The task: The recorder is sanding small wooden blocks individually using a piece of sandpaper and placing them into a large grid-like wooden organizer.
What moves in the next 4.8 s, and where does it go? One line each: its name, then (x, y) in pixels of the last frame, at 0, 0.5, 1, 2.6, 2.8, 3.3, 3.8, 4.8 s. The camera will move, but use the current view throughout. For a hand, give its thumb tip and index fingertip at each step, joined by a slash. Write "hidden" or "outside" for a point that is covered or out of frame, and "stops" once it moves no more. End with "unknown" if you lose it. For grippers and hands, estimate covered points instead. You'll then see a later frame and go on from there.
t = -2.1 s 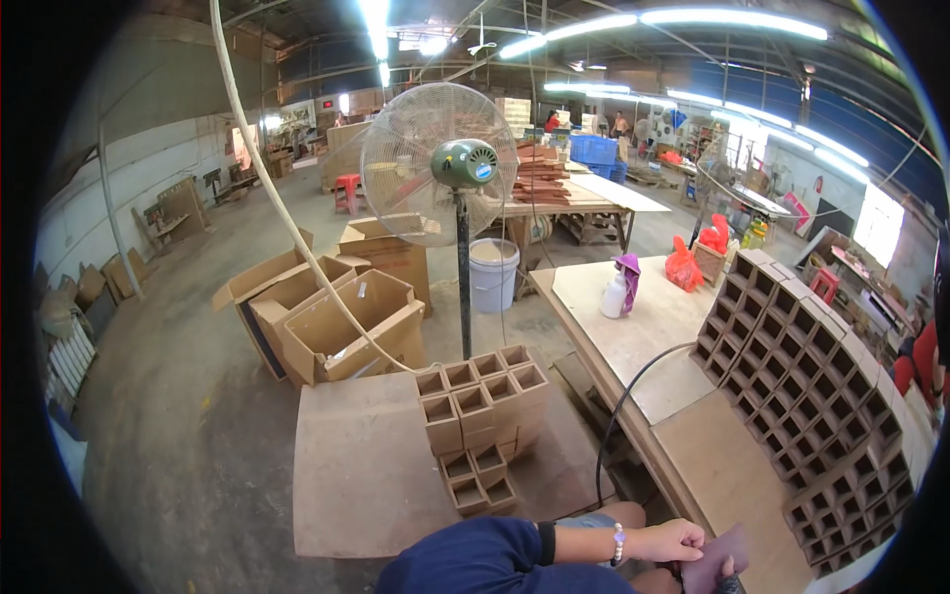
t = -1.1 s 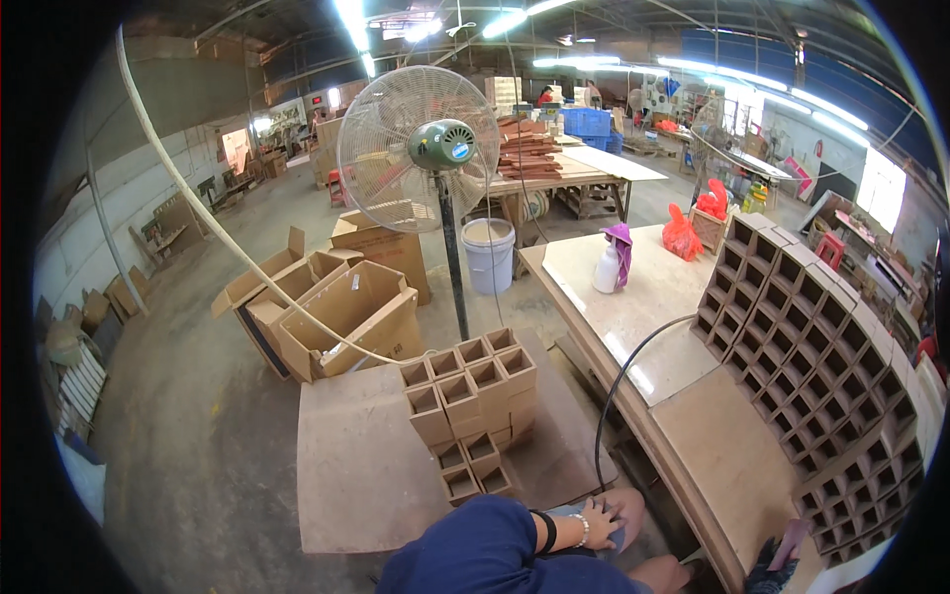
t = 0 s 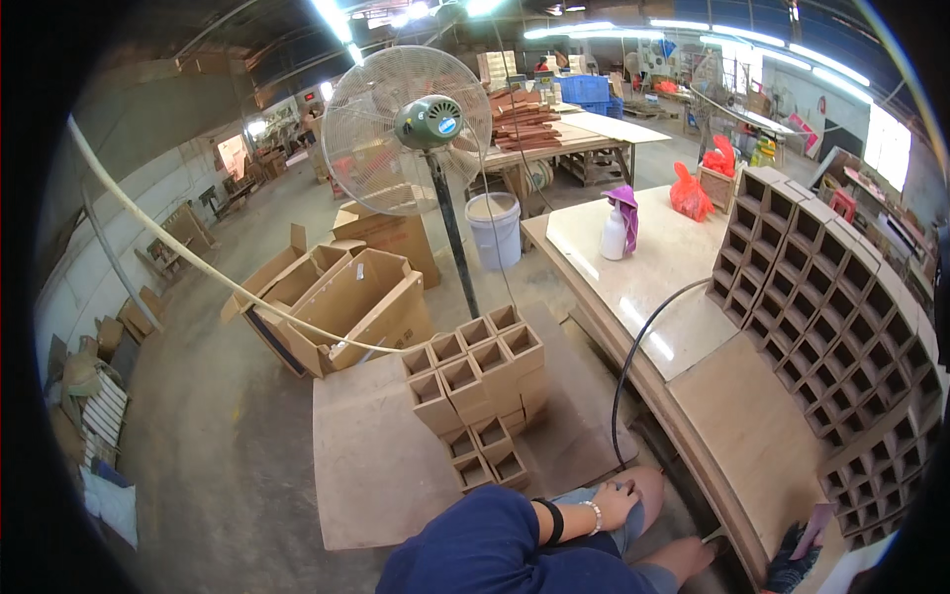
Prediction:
purple sandpaper sheet: (812, 530) (814, 532) (816, 528) (800, 523) (797, 521) (796, 521) (800, 519) (729, 473)
small hollow wooden block: hidden hidden hidden (905, 423) (905, 423) (906, 420) (751, 465) (659, 453)
left hand: (624, 510)/(638, 492) (621, 510)/(636, 490) (620, 507)/(636, 490) (894, 432)/(890, 434) (901, 432)/(896, 428) (907, 417)/(904, 409) (734, 456)/(742, 436) (655, 454)/(665, 449)
right hand: (796, 530)/(810, 521) (819, 540)/(817, 526) (809, 540)/(813, 527) (808, 533)/(808, 515) (804, 530)/(804, 512) (804, 530)/(804, 513) (806, 530)/(807, 513) (762, 466)/(742, 445)

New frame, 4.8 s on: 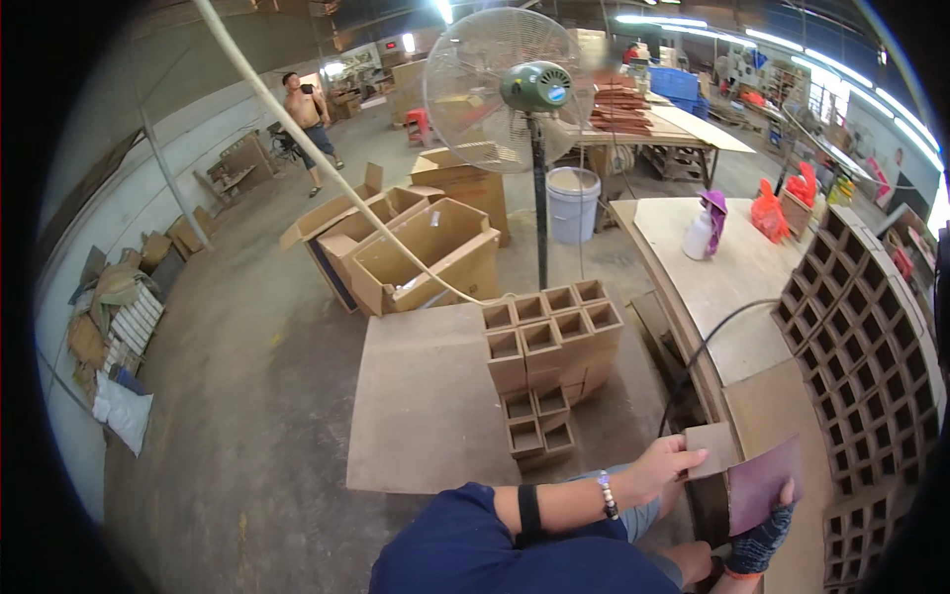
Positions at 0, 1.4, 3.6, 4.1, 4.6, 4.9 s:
purple sandpaper sheet: (762, 484) hidden hidden hidden (806, 504) (795, 518)
small hollow wooden block: (711, 448) (919, 351) hidden hidden (786, 482) (771, 497)
black cable bundle with pink tag: hidden hidden outside (364, 547) (317, 503) (373, 467)
left hand: (708, 449)/(715, 447) (912, 334)/(917, 349) (426, 576)/(428, 582) (317, 524)/(316, 529) (275, 474)/(270, 476) (304, 481)/(301, 471)
right hand: (790, 484)/(777, 461) (881, 487)/(910, 454) unknown

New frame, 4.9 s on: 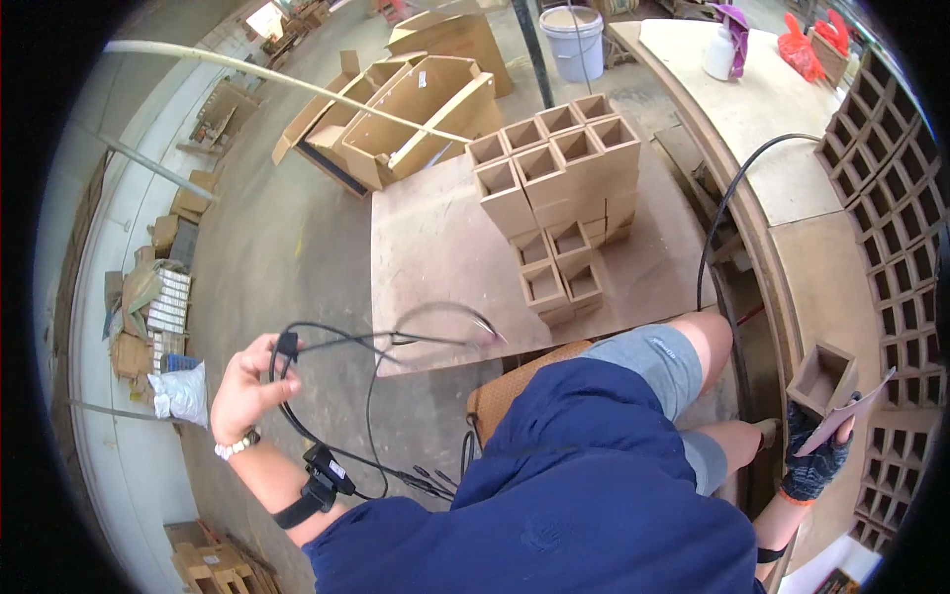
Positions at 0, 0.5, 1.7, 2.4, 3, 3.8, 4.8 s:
purple sandpaper sheet: (846, 414) (830, 439) (792, 543) (799, 522) (809, 484) (829, 452) (841, 442)
small hollow wooden block: (824, 379) (815, 396) hidden (729, 440) hidden hidden (826, 364)
black cable bundle with pink tag: (356, 364) (501, 416) hidden hidden hidden hidden hidden
left hand: (286, 403)/(282, 393) (450, 497)/(454, 473) (668, 296)/(655, 282) (742, 342)/(750, 323) (836, 441)/(832, 446) (834, 398)/(832, 410) (831, 349)/(832, 351)
right hand: (849, 421)/(847, 391) (842, 445)/(836, 405) (788, 563)/(805, 528) (797, 542)/(811, 508) (811, 505)/(823, 470) (827, 471)/(833, 439) (847, 450)/(844, 437)

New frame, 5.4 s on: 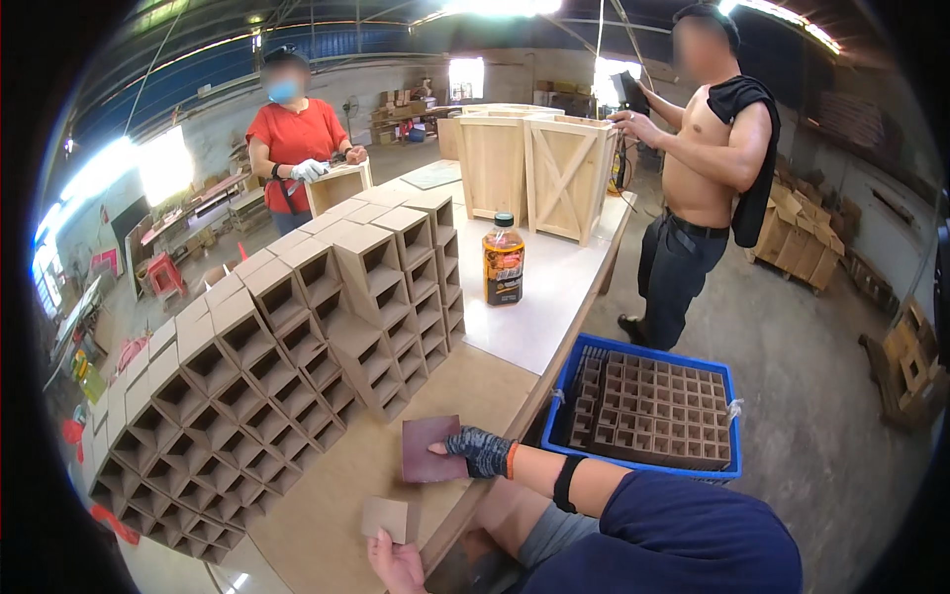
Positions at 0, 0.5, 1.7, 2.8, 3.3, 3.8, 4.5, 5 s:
purple sandpaper sheet: (432, 448) (421, 452) (414, 461) (425, 449) (441, 452) (440, 435) (469, 430) (474, 426)
small hollow wooden block: (390, 521) (382, 519) hidden (368, 502) hidden hidden hidden hidden
right hand: (435, 447)/(420, 439) (423, 445)/(411, 445) (415, 454)/(404, 451) (410, 457)/(398, 452) (447, 446)/(423, 438) (448, 429)/(423, 416) (479, 428)/(447, 408) (485, 421)/(456, 410)

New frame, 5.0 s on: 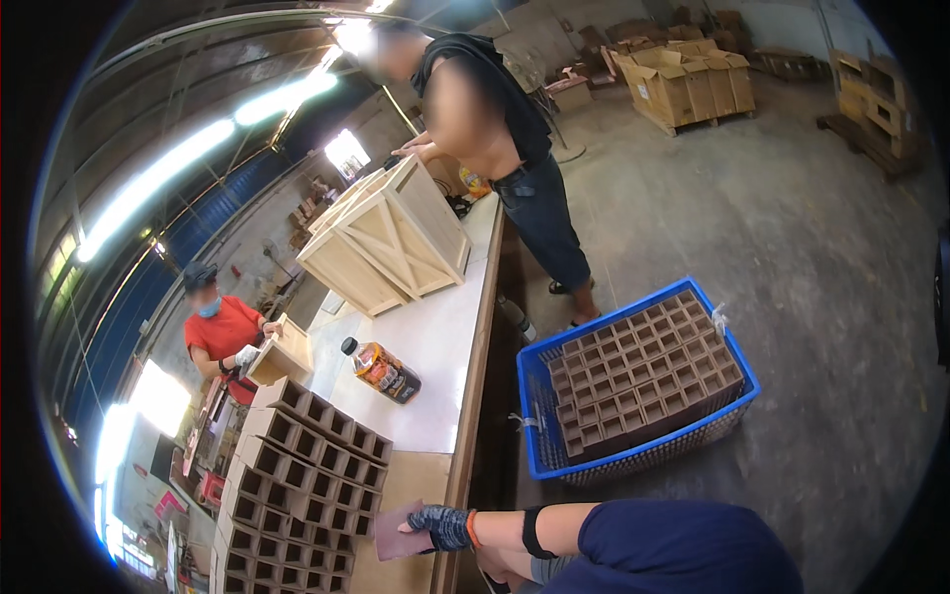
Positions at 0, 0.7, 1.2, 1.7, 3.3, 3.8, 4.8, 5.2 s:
purple sandpaper sheet: (402, 530) (405, 532) (406, 523) (380, 497) (421, 561) (420, 576) (405, 553) (420, 588)
small hollow wooden block: hidden hidden outside outside outside outside (421, 588) outside
left hand: outside outside outside outside outside outside (443, 593)/(441, 592) outside/(438, 592)
right hand: (401, 527)/(389, 521) (405, 528)/(398, 524) (404, 521)/(398, 519) (394, 516)/(384, 496) (417, 569)/(403, 562) (426, 585)/(408, 590) (404, 554)/(389, 551) (416, 580)/(392, 575)

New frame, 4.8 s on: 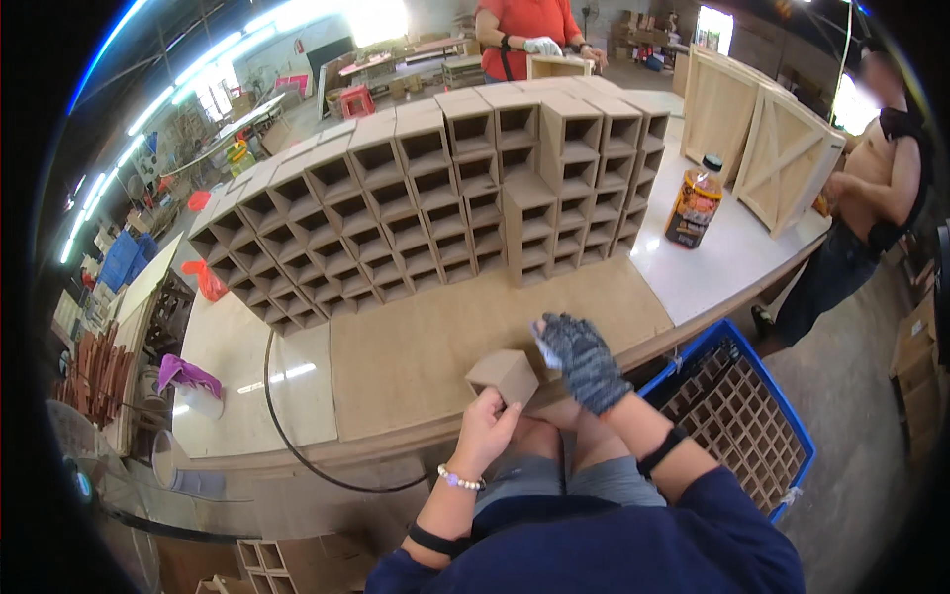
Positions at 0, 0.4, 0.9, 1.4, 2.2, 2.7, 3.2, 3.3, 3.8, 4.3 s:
purple sandpaper sheet: (551, 346) (518, 387) (513, 364) (526, 359) (501, 359) (526, 352) (539, 348) (532, 366) (512, 392) (547, 357)
small hollow wooden block: (502, 379) (488, 379) (490, 383) hidden hidden (494, 381) (500, 380) (498, 381) (478, 371) (498, 382)
left hand: (513, 405)/(513, 402) (513, 412)/(513, 401) (507, 405)/(506, 384) (499, 402)/(499, 382) (503, 402)/(501, 381) (506, 409)/(502, 403) (514, 408)/(512, 402) (511, 402)/(513, 395) (507, 403)/(494, 375) (519, 411)/(508, 410)
right hand: (549, 345)/(540, 325) (525, 376)/(513, 348) (516, 378)/(504, 351) (525, 362)/(515, 343) (501, 387)/(476, 363) (529, 375)/(523, 338) (554, 353)/(536, 320) (546, 369)/(523, 338) (523, 385)/(501, 356) (542, 363)/(535, 343)

